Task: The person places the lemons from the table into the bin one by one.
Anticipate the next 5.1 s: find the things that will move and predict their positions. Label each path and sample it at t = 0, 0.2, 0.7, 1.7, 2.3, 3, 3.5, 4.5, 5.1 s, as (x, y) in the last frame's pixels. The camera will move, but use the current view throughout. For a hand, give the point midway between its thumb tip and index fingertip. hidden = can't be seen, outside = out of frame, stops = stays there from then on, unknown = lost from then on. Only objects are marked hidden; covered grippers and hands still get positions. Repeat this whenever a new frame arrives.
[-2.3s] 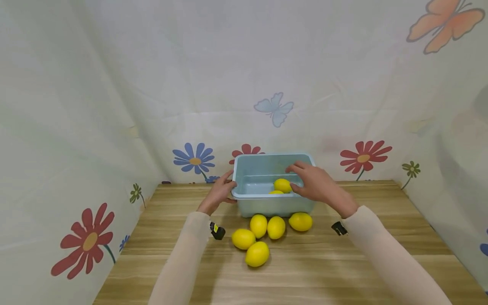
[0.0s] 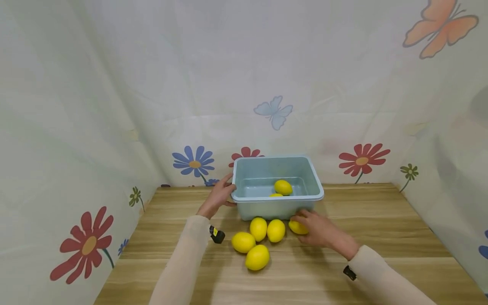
yellow lemon: (299, 226) (297, 233) (298, 241) (296, 235) (296, 226) (291, 195) (291, 177) (289, 159) (293, 157)
right hand: (289, 227) (287, 232) (287, 240) (283, 234) (284, 226) (280, 196) (278, 179) (277, 162) (282, 161)

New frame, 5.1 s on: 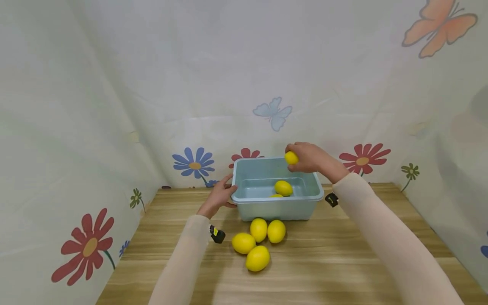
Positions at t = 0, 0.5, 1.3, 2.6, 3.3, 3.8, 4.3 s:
yellow lemon: (292, 158) (292, 160) (294, 165) (292, 192) stops
right hand: (282, 162) (282, 165) (281, 166) (286, 164) (299, 165) (310, 168) (311, 176)

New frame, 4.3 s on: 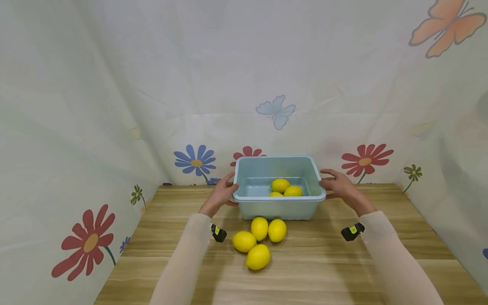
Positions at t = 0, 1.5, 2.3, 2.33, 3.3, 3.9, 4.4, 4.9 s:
yellow lemon: (258, 257) (258, 257) (258, 257) (258, 257) (261, 268) (261, 267) (257, 245) (252, 218)
left hand: (233, 177) (242, 197) (262, 244) (263, 245) (265, 265) (264, 267) (259, 245) (255, 219)

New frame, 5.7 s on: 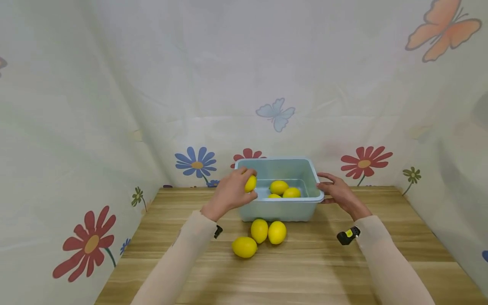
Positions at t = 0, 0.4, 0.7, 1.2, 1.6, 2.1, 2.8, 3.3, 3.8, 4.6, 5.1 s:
yellow lemon: (249, 183) (247, 174) (247, 170) (253, 164) (250, 169) (253, 173) hidden hidden hidden hidden hidden
left hand: (251, 183) (248, 175) (248, 170) (253, 165) (253, 169) (256, 170) (255, 166) (250, 170) (252, 180) (248, 220) (248, 234)

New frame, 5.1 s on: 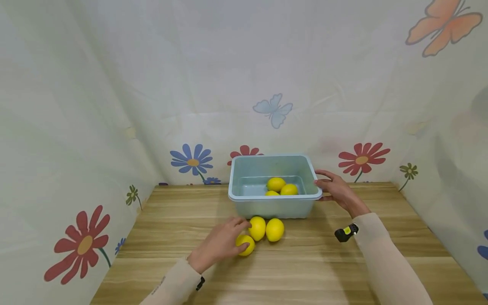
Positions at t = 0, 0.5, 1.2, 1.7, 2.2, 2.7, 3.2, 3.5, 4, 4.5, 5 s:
yellow lemon: (244, 245) (245, 245) (245, 252) (244, 253) (245, 252) (243, 246) (244, 242) (246, 236) (245, 215) (246, 203) (248, 189)
left hand: (246, 232) (246, 240) (246, 252) (246, 251) (245, 249) (244, 244) (246, 240) (247, 234) (248, 214) (249, 202) (250, 189)

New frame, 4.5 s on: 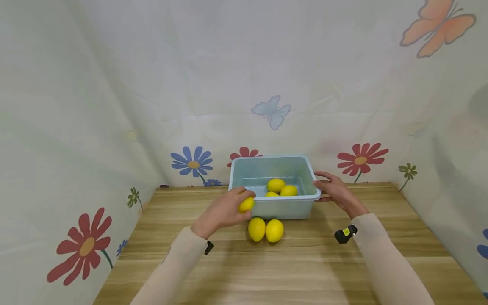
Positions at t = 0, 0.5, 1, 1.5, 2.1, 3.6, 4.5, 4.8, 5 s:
yellow lemon: (246, 204) (247, 190) (247, 180) (249, 170) (246, 166) (248, 187) stops
left hand: (248, 203) (249, 190) (249, 180) (249, 170) (248, 167) (255, 167) (253, 188) (254, 197) (254, 204)

